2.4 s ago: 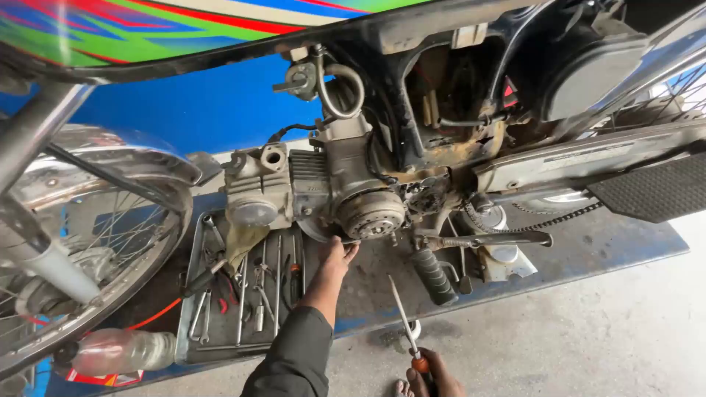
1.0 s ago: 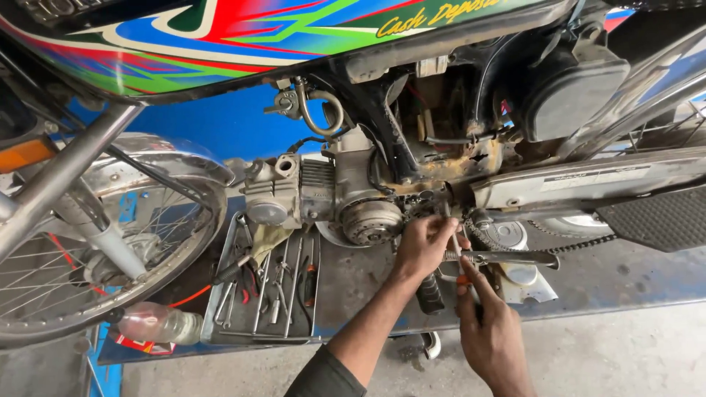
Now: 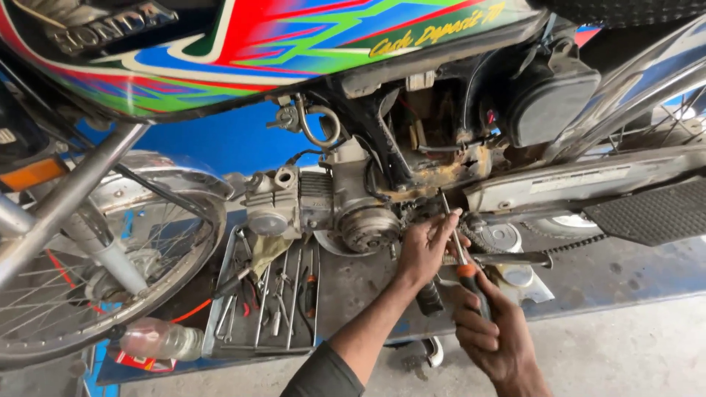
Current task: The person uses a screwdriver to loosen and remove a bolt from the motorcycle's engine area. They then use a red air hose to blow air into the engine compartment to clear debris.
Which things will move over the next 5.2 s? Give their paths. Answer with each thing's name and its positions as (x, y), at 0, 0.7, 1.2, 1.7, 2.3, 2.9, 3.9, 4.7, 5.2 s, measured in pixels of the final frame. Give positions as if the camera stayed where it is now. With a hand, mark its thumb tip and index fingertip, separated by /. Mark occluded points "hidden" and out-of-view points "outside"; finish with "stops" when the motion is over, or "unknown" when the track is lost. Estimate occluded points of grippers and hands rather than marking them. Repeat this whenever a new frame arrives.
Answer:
screwdriver with orange and black handle: (463, 261) (461, 263) (461, 272) (469, 269) (440, 266) (449, 277) (455, 304) (465, 314) (474, 304)
left hand: (453, 217)/(466, 214) (449, 226)/(457, 235) (452, 226)/(462, 229) (459, 236)/(461, 257) (438, 231)/(452, 240) (430, 225)/(444, 227) (431, 229)/(446, 244) (450, 251)/(455, 255) (436, 248)/(441, 242)
right hand: (480, 273)/(469, 278) (466, 287)/(464, 254) (475, 278)/(454, 256) (469, 297)/(467, 265) (437, 297)/(432, 267) (464, 283)/(452, 275) (456, 315)/(452, 286) (464, 327)/(465, 304) (484, 316)/(466, 312)

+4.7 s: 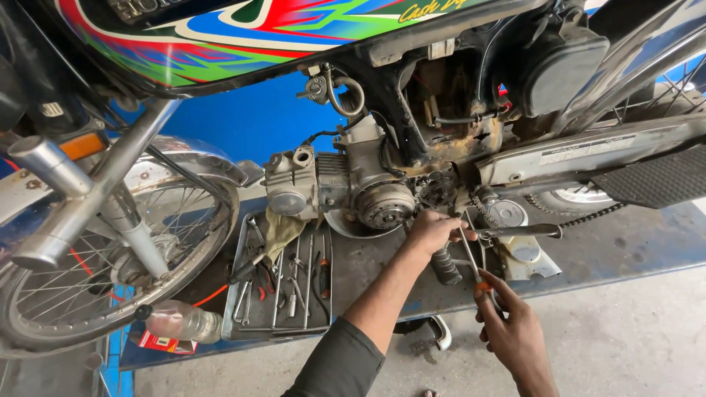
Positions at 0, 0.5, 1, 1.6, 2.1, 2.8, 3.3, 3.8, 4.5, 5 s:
screwdriver with orange and black handle: (478, 278) (484, 271) (482, 260) (466, 251) (469, 246) (470, 251) (466, 252) (468, 256) (471, 257) (473, 251)
left hand: (460, 223)/(465, 227) (446, 222)/(451, 216) (453, 215)/(463, 217) (457, 197)/(465, 213) (451, 197)/(462, 210) (466, 208)/(464, 224) (464, 210)/(466, 227) (458, 213)/(457, 232) (464, 209)/(463, 230) (462, 211)/(451, 230)
right hand: (478, 289)/(477, 270) (495, 281)/(478, 279) (491, 277)/(475, 272) (463, 267)/(470, 242) (470, 265)/(474, 241) (474, 257)/(469, 244) (465, 256)/(464, 248) (470, 269)/(468, 248) (476, 267)/(470, 249) (479, 265)/(473, 244)

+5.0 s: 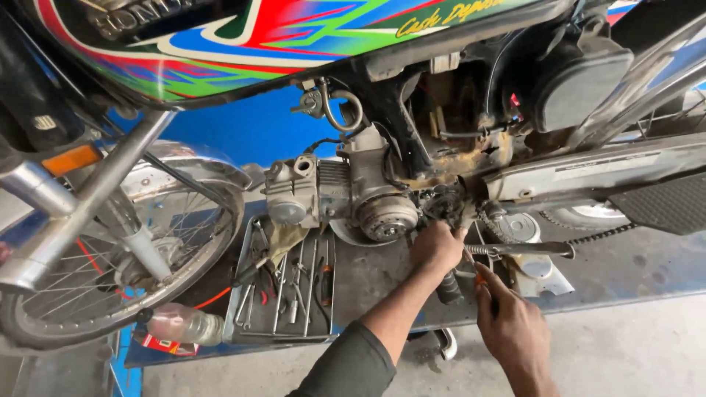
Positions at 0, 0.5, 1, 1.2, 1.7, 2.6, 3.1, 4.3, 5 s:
left hand: (467, 227)/(455, 245) (469, 218)/(459, 246) (457, 225)/(466, 241) (460, 228)/(451, 243) (468, 220)/(459, 247) (447, 224)/(458, 239) (445, 221)/(455, 229) (450, 224)/(460, 238) (450, 220)/(464, 235)
right hand: (482, 287)/(477, 263) (474, 285)/(462, 271) (467, 300)/(469, 266) (473, 291)/(471, 266) (481, 293)/(479, 272) (467, 283)/(465, 277) (472, 295)/(476, 264) (477, 282)/(472, 270) (484, 287)/(481, 273)

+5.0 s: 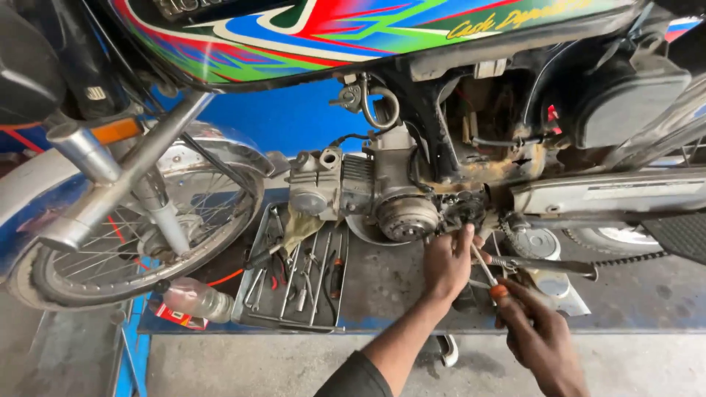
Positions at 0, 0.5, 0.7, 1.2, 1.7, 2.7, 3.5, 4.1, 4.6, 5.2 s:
screwdriver with orange and black handle: (494, 283) (484, 271) (498, 279) (496, 268) (494, 269) (487, 295) (507, 310) (523, 343) (528, 351) (514, 312)
left hand: (471, 226)/(484, 243) (466, 223)/(484, 235) (487, 230)/(495, 238) (491, 223)/(502, 243) (493, 222)/(503, 233) (481, 207)/(490, 233) (493, 218)/(490, 255) (433, 274)/(443, 281) (446, 257)/(466, 248) (429, 275)/(429, 277)
right hand: (499, 297)/(497, 283) (496, 283)/(476, 264) (512, 292)/(493, 271) (512, 278)/(499, 273) (503, 281)/(491, 252) (483, 314)/(491, 286) (502, 340)/(516, 311) (520, 369)/(532, 352) (527, 371)/(534, 357) (524, 335)/(529, 315)

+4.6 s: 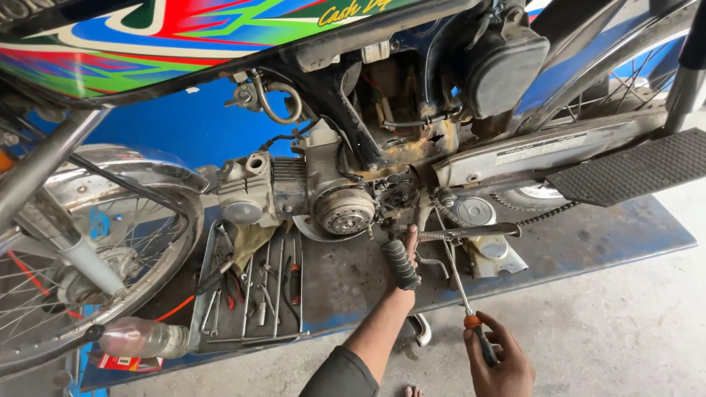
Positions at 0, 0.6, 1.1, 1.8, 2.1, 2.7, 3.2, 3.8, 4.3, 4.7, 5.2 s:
screwdriver with orange and black handle: (468, 311) (449, 277) (446, 267) (423, 258) (421, 261) (436, 252) (427, 258) (428, 256) (425, 261) (425, 260) (422, 265)
left hand: (394, 240)/(410, 228) (374, 259)/(375, 261) (409, 221)/(409, 228) (415, 219)/(415, 234) (411, 220)/(417, 234) (421, 211)/(422, 229) (413, 218)/(416, 228) (409, 216)/(416, 231) (407, 218)/(410, 230) (406, 215)/(413, 228) (409, 216)/(419, 234)
right hand: (468, 329)/(474, 315) (459, 296)/(463, 278) (452, 281)/(452, 269) (437, 267)/(421, 267) (431, 275)/(422, 269) (437, 271)/(436, 256) (430, 274)/(435, 257) (439, 262)/(425, 265) (439, 258)/(422, 272) (439, 257)/(430, 276) (433, 268)/(418, 277)

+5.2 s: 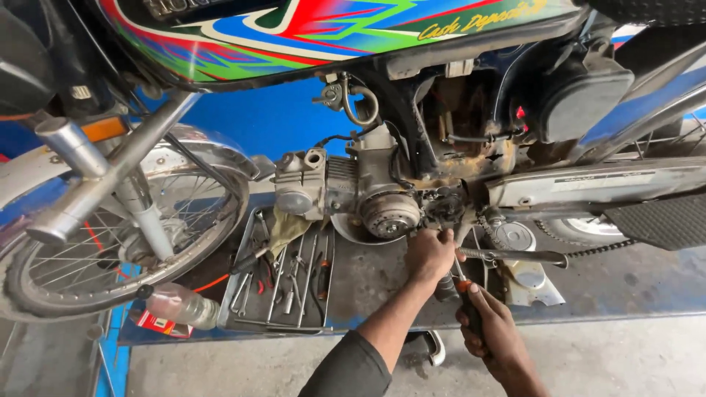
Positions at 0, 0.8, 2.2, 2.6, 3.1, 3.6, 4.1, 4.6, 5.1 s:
screwdriver with orange and black handle: (461, 278) (487, 261) (468, 295) (483, 312) (491, 306) (481, 287) (474, 277) (471, 276) (459, 279)
left hand: (452, 228)/(460, 247) (456, 225)/(462, 238) (449, 225)/(459, 249) (418, 234)/(438, 249) (450, 243)/(447, 241) (411, 268)/(416, 276) (458, 232)/(447, 250) (459, 233)/(454, 246) (455, 231)/(457, 246)
right hand: (472, 282)/(455, 289) (485, 270)/(497, 258) (463, 320)/(482, 298) (479, 335)/(494, 322) (483, 326)/(497, 320) (478, 311)/(487, 299) (475, 292)/(487, 285) (474, 289)/(472, 285) (470, 292)/(451, 286)

